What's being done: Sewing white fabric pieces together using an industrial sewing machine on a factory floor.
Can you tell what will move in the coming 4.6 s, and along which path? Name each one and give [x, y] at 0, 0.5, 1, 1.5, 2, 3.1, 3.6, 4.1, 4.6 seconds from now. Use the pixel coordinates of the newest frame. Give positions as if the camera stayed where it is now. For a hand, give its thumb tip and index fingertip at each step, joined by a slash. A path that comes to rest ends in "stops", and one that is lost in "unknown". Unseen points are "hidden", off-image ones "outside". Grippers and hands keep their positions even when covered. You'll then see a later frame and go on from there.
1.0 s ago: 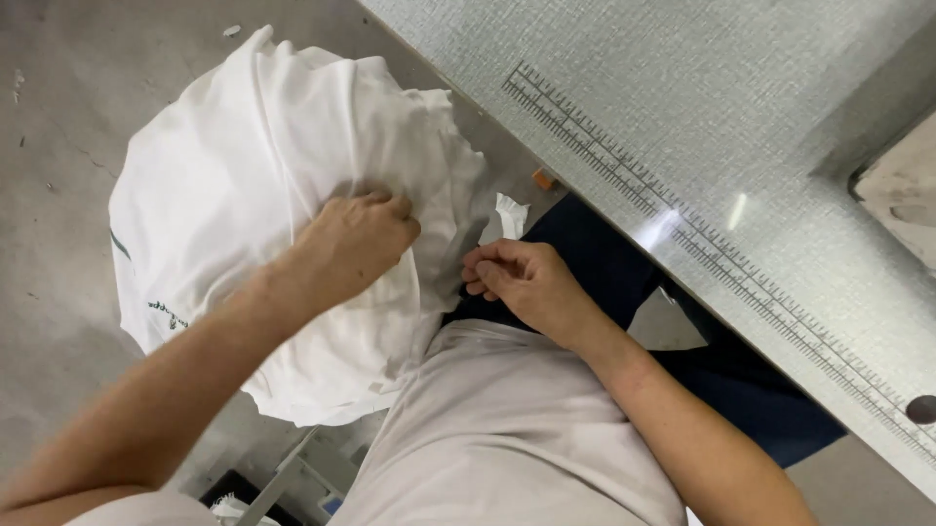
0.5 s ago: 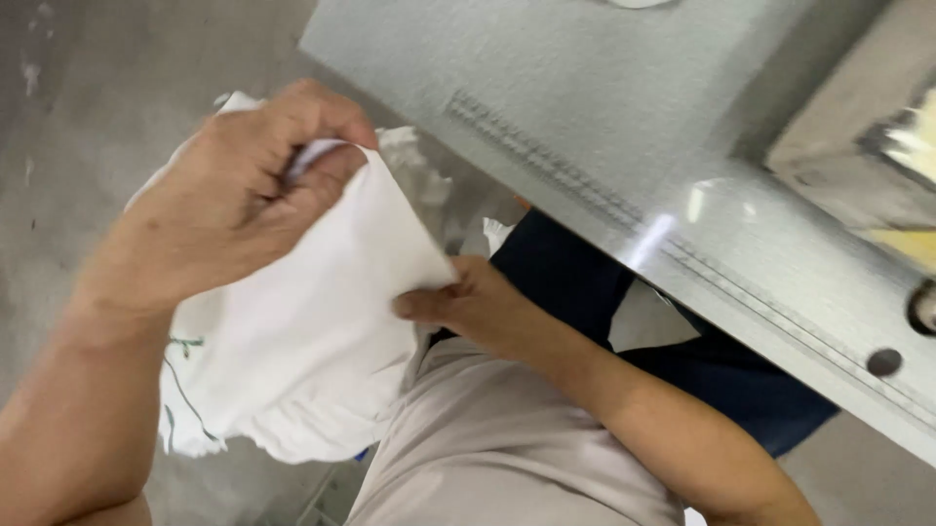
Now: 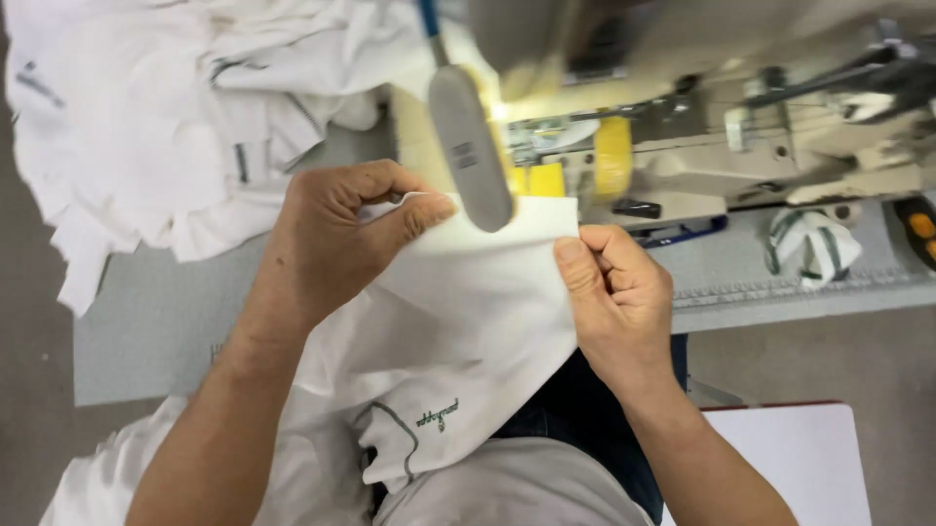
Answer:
white fabric piece with green embroidered logo: [446, 321] [498, 288] [514, 263] [515, 269] [499, 285] [485, 282] [477, 266] [464, 244] [494, 220]
left hand: [450, 203]/[445, 211] [439, 195]/[472, 181] [470, 168]/[433, 199] [484, 180]/[437, 150] [381, 306]/[371, 310] [328, 303]/[301, 295] [447, 310]/[381, 260] [335, 259]/[315, 264] [323, 140]/[266, 95]
right hand: [565, 244]/[557, 251] [595, 238]/[600, 219] [602, 205]/[608, 194] [619, 197]/[615, 213] [624, 248]/[630, 251] [614, 252]/[624, 229] [608, 254]/[612, 226] [608, 255]/[610, 224] [600, 252]/[605, 220]

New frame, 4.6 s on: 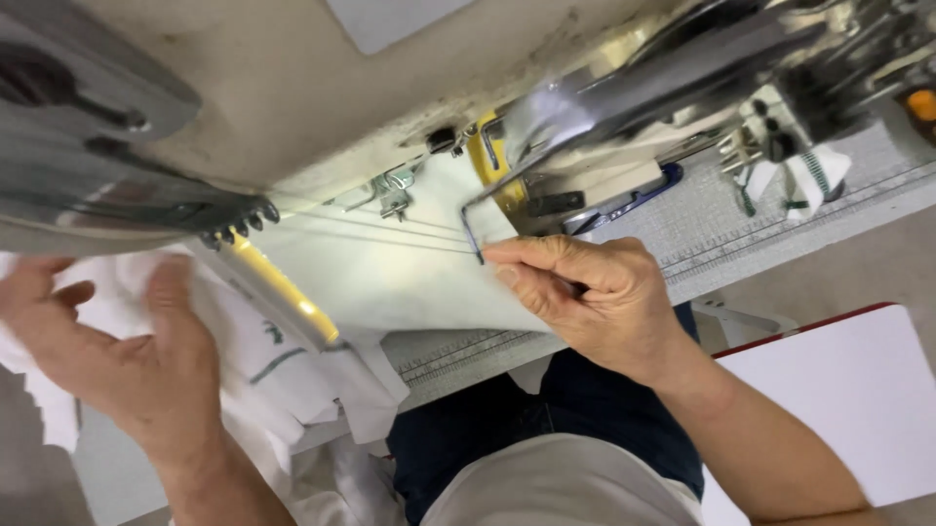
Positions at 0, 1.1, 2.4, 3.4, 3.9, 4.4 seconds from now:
white fabric piece with green embroidered logo: [366, 292] [359, 297] [390, 236] [252, 336] hidden hidden
left hand: [168, 259]/[63, 255] [224, 304]/[199, 290] [319, 268]/[361, 227] [240, 291]/[143, 255] unknown
right hand: [500, 285]/[494, 249] [503, 266]/[496, 238] [478, 213]/[446, 189] [442, 170]/[436, 154] unknown

